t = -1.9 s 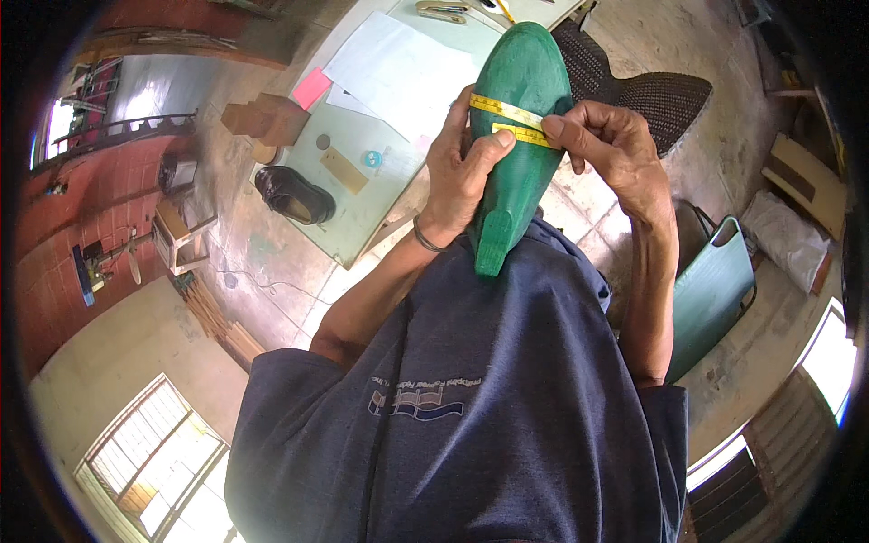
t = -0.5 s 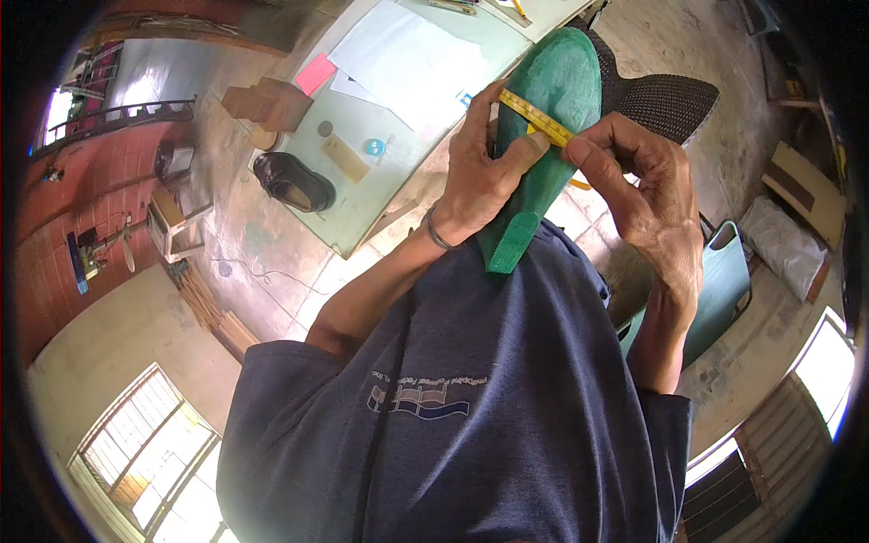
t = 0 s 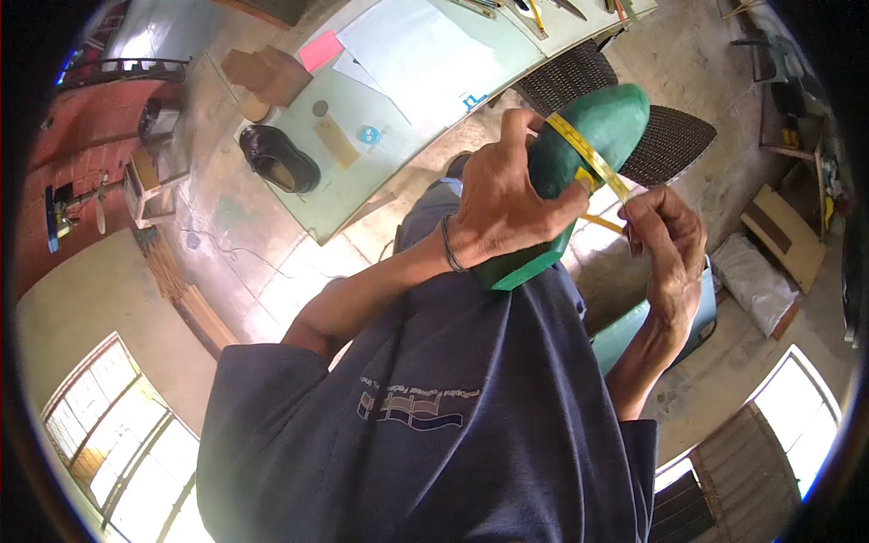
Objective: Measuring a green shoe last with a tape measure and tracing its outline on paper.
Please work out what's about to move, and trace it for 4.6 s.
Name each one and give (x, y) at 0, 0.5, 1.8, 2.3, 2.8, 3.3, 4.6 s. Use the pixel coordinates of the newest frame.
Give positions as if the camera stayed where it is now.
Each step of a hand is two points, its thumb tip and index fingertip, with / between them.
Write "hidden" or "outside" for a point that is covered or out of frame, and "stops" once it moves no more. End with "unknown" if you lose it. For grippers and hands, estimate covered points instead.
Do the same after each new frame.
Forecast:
green shoe last: (570, 170) (592, 182) (563, 169) (560, 163) (560, 161) (560, 160) (473, 159)
yellow tape measure: (584, 152) (609, 182) (582, 143) (582, 137) (582, 137) (583, 134) (579, 93)
left hand: (575, 181)/(543, 128) (597, 218)/(566, 145) (569, 170)/(538, 114) (562, 160)/(534, 107) (558, 159)/(534, 108) (565, 159)/(532, 105) (456, 139)/(476, 147)
right hand: (636, 205)/(627, 215) (655, 245)/(645, 257) (612, 189)/(601, 200) (607, 181)/(594, 193) (600, 177)/(590, 187) (600, 175)/(588, 185) (555, 33)/(546, 46)

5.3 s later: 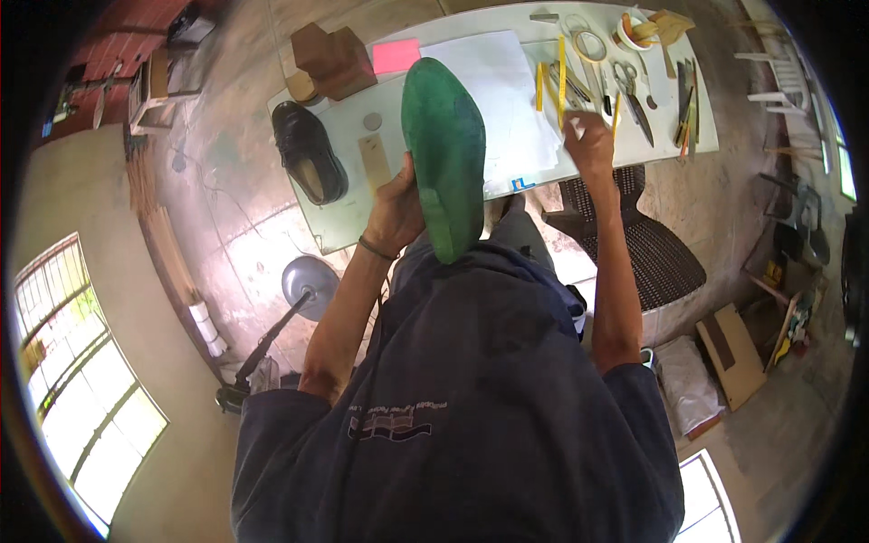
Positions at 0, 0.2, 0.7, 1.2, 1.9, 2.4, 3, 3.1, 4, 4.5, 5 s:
green shoe last: (444, 152) (424, 159) (455, 143) (430, 126) (442, 119) (446, 110) (448, 102) (443, 93) (430, 167) (471, 128) (488, 101)
yellow tape measure: (561, 84) (560, 107) (560, 107) (560, 107) (560, 107) (560, 107) (560, 107) (560, 107) (541, 88) (605, 102) (605, 102)
left hand: (403, 155)/(444, 148) (383, 166)/(421, 149) (393, 168)/(441, 126) (386, 133)/(379, 91) (338, 113)/(404, 76) (402, 112)/(416, 97) (420, 130)/(405, 102) (419, 121)/(398, 94) (418, 157)/(440, 150) (479, 127)/(480, 132) (455, 112)/(453, 101)
right hand: (567, 117)/(571, 110) (528, 194)/(526, 188) (526, 204)/(520, 138) (506, 125)/(441, 127) (459, 126)/(435, 142) (458, 117)/(434, 130) (467, 103)/(441, 124) (481, 91)/(454, 109) (547, 144)/(552, 143) (479, 183)/(496, 148) (478, 134)/(502, 123)

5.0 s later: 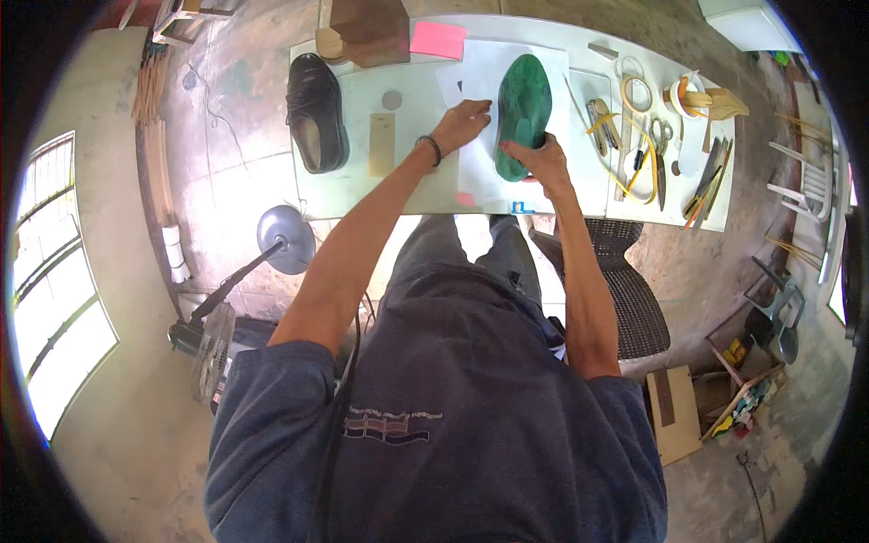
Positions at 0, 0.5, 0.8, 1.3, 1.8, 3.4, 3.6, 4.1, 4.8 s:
green shoe last: (523, 115) (519, 116) (519, 113) (524, 120) (517, 127) (515, 114) (514, 115) (503, 114) (513, 125)
yellow pencil: (635, 172) (635, 172) (635, 172) (635, 172) (635, 172) (652, 157) (651, 149) (677, 158) (634, 208)
left hand: (486, 115)/(487, 103) (498, 138)/(495, 110) (504, 146)/(497, 104) (507, 134)/(500, 94) (501, 138)/(500, 100) (493, 150)/(493, 113) (493, 152)/(495, 114) (504, 152)/(507, 117) (507, 156)/(503, 112)
right hand: (502, 146)/(529, 140) (503, 147)/(531, 145) (507, 137)/(536, 141) (519, 124)/(535, 134) (513, 124)/(536, 128) (633, 161)/(638, 162) (638, 160)/(645, 167) (691, 184)/(695, 182) (629, 194)/(627, 190)

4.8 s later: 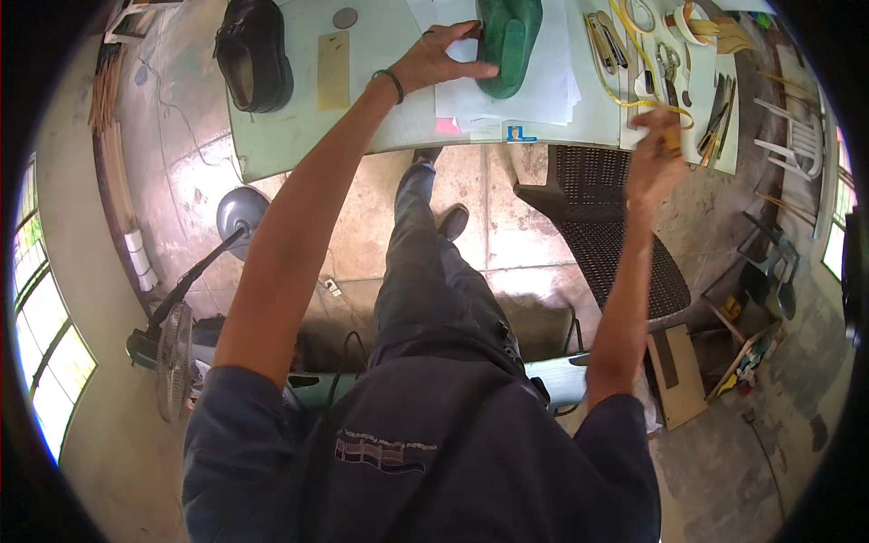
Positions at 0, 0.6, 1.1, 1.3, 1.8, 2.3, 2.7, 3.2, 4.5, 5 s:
green shoe last: (508, 38) (514, 36) (518, 39) (516, 39) (519, 40) (519, 26) (516, 24) stops
yellow pencil: (668, 133) (533, 119) (525, 104) (524, 104) (518, 104) (519, 102) (515, 111) (515, 109) (517, 99) (516, 101)
left hand: (502, 72)/(493, 28) (547, 60)/(489, 34) (551, 60)/(491, 36) (551, 60)/(491, 37) (542, 62)/(489, 33) (540, 49)/(489, 29) (526, 51)/(485, 18) (522, 47)/(475, 14) (534, 46)/(484, 16) (533, 47)/(481, 15)
right hand: (659, 118)/(653, 115) (539, 118)/(548, 118) (527, 103)/(535, 103) (526, 102)/(534, 103) (514, 103)/(523, 102) (514, 110)/(520, 108) (507, 115)/(514, 113) (506, 114)/(514, 111) (515, 102)/(523, 99) (514, 102)/(521, 102)

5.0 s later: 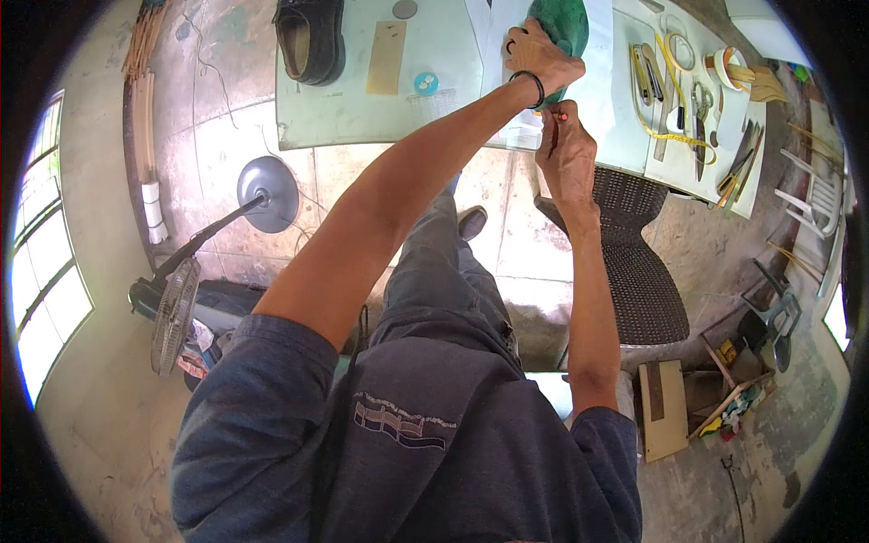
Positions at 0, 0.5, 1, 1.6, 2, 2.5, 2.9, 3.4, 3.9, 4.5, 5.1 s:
green shoe last: (558, 38) (566, 40) (558, 44) (558, 44) (552, 40) (547, 52) stops
yellow pencil: (551, 114) (563, 116) (720, 110) (593, 103) (658, 36) (547, 7) (537, 13) outside outside outside outside
left hand: (572, 66)/(527, 29) (573, 66)/(534, 30) (574, 141)/(594, 100) (500, 69)/(511, 45) (578, 123)/(603, 105) (579, 123)/(580, 116) (581, 124)/(581, 116) (582, 124)/(583, 117) (582, 123)/(582, 117) (579, 126)/(581, 121) (568, 126)/(578, 116)
right hand: (548, 115)/(555, 116) (558, 122)/(564, 119) (719, 118)/(719, 108) (578, 91)/(577, 77) (667, 33)/(663, 34) (556, 5)/(550, 5) (544, 14)/(542, 18) outside outside outside outside

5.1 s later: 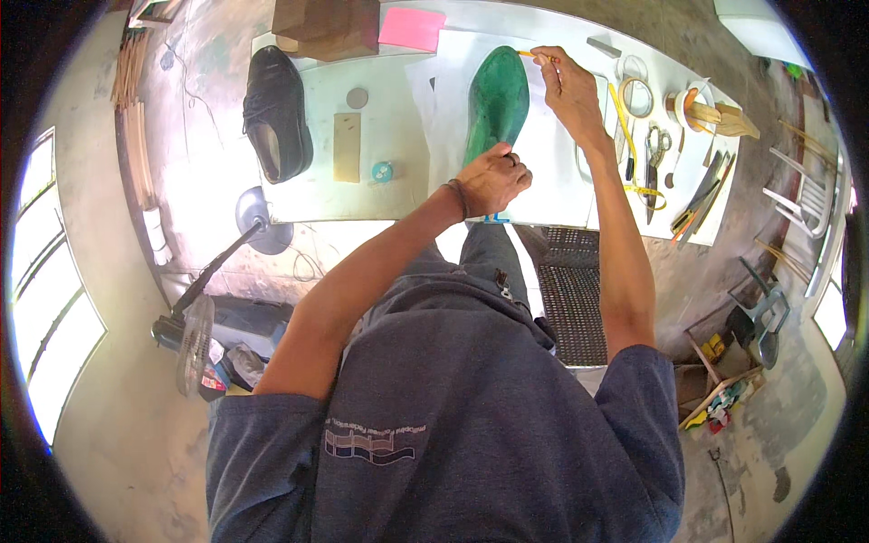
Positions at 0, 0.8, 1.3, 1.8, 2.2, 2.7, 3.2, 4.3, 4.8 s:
green shoe last: (497, 111) (495, 109) (496, 105) (495, 113) (495, 112) (496, 113) (501, 117) (520, 99) (520, 98)
yellow pencil: (535, 56) (544, 94) (536, 129) (538, 125) (531, 143) (514, 184) (506, 195) (479, 130) (482, 127)
left hand: (512, 190)/(522, 179) (506, 189)/(518, 180) (505, 183)/(516, 179) (490, 161)/(476, 116) (492, 157)/(474, 111) (494, 152)/(474, 107) (501, 155)/(481, 107) (501, 159)/(493, 121) (504, 157)/(497, 122)
right hand: (543, 59)/(538, 50) (550, 103)/(549, 93) (542, 137)/(542, 128) (543, 130)/(544, 129) (535, 149)/(536, 146) (517, 192)/(517, 185) (510, 207)/(512, 200) (472, 143)/(479, 129) (479, 135)/(485, 129)

